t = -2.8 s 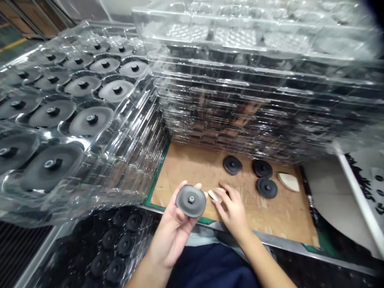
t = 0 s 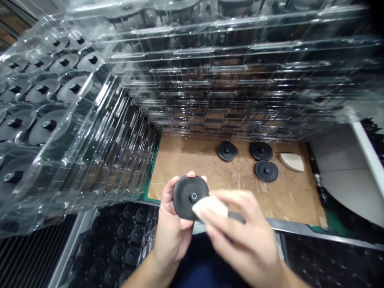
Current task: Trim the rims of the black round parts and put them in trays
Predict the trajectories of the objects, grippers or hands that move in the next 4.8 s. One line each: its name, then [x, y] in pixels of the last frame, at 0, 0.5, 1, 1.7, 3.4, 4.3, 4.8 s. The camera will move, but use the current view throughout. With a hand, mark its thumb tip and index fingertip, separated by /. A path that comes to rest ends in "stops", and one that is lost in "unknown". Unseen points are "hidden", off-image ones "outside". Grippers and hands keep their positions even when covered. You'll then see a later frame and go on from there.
black round plastic part: [191, 197] [191, 196] [186, 184] [206, 189] hidden [198, 202] [198, 195]
cream wedge-shaped pad: [210, 209] [204, 193] [200, 199] [232, 182] [197, 239] [198, 196] [228, 211]
left hand: [195, 217]/[178, 179] [203, 211]/[183, 176] [194, 199]/[176, 171] [202, 197]/[200, 174] unknown
right hand: [213, 217]/[200, 206] [217, 202]/[202, 186] [209, 219]/[189, 207] [231, 187]/[223, 179] [215, 219]/[194, 220] [207, 209]/[193, 198] [225, 203]/[215, 200]

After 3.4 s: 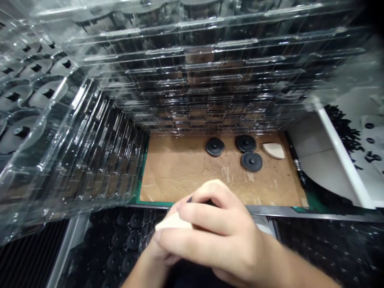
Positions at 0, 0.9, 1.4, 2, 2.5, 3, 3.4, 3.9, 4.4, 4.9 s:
black round plastic part: hidden [186, 196] [184, 190] [193, 195] [187, 198] [193, 202] [192, 206] [189, 207] [193, 207] [186, 202]
cream wedge-shaped pad: [173, 224] [180, 189] [213, 202] [194, 208] [194, 214] [191, 217] [199, 225] [236, 208] [197, 225] [230, 201]
right hand: [194, 207]/[177, 211] [190, 200]/[177, 193] [211, 194]/[201, 193] [205, 211]/[193, 211] [201, 210]/[189, 213] [208, 215]/[194, 217] [198, 217]/[186, 225] [234, 202]/[228, 198] [197, 223]/[181, 224] [230, 196]/[224, 192]

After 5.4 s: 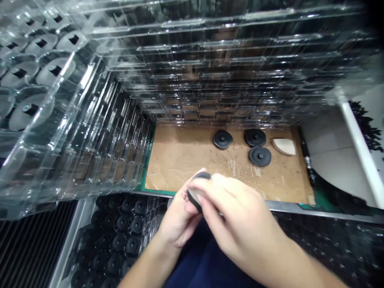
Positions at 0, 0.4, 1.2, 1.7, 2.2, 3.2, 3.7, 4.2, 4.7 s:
black round plastic part: [200, 190] [208, 197] [196, 194] [194, 186] [196, 191] [209, 208] [206, 205] [206, 208] [197, 203]
cream wedge-shaped pad: [194, 195] [214, 218] [225, 184] [225, 181] [204, 214] [199, 191] [228, 176] [209, 184] [182, 185]
left hand: [201, 203]/[205, 173] [201, 217]/[206, 176] [183, 205]/[191, 170] [181, 187]/[190, 168] [204, 196]/[200, 172] [205, 210]/[213, 184] [203, 209]/[212, 183] [196, 220]/[211, 188] [198, 198]/[201, 174]
right hand: [198, 200]/[184, 192] [227, 224]/[207, 212] [229, 184]/[225, 176] [225, 181]/[221, 174] [202, 202]/[188, 193] [217, 192]/[194, 198] [230, 184]/[215, 172] [214, 188]/[190, 184] [202, 189]/[180, 187]

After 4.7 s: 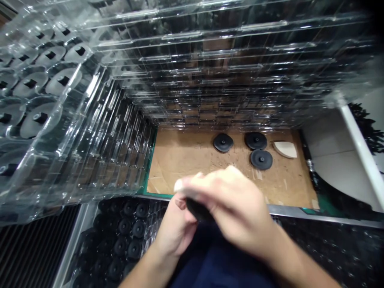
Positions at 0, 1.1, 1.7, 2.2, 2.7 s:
black round plastic part: [199, 206] [199, 198] [204, 230] [186, 244] [195, 243]
cream wedge-shaped pad: [184, 189] [212, 218] [202, 202] [209, 185] [209, 185]
left hand: [199, 201]/[203, 177] [196, 213]/[199, 175] [206, 231]/[215, 209] [156, 232]/[200, 217] [211, 251]/[158, 230]
right hand: [204, 193]/[182, 190] [217, 217]/[199, 215] [217, 200]/[194, 199] [228, 198]/[216, 193] [233, 218]/[226, 201]

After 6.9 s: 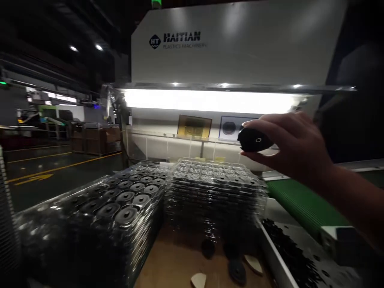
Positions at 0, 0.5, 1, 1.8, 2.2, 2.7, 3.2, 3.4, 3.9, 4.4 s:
black round plastic part: [256, 138] [223, 198] outside [181, 255] [185, 252] [188, 252] [192, 246] [190, 245] [189, 257] [195, 256]
cream wedge-shaped pad: [199, 280] [199, 280] [199, 280] [197, 281] [183, 250] [187, 237] [204, 245] [210, 284] outside [203, 251]
right hand: [246, 143]/[245, 125] [217, 216]/[210, 184] outside [199, 276]/[196, 276] [187, 247]/[181, 241] [190, 242]/[185, 237] [207, 243]/[200, 240] [210, 273]/[206, 272] outside/[209, 284] [205, 251]/[200, 245]

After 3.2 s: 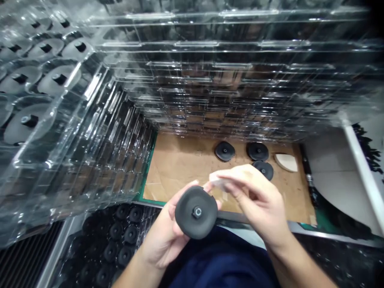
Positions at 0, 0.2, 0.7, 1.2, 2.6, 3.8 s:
black round plastic part: [196, 212] [192, 213] [193, 192] [203, 198] [205, 207] [185, 186]
cream wedge-shaped pad: [221, 182] [223, 194] [220, 188] [220, 195] [231, 213] [223, 187]
left hand: [191, 225]/[196, 184] [185, 227]/[193, 185] [182, 190]/[192, 178] [200, 206]/[199, 180] [209, 223]/[196, 182] [178, 192]/[178, 171]
right hand: [227, 184]/[213, 180] [225, 189]/[218, 184] [222, 192]/[220, 183] [225, 202]/[214, 191] [230, 229]/[214, 220] [219, 188]/[216, 180]

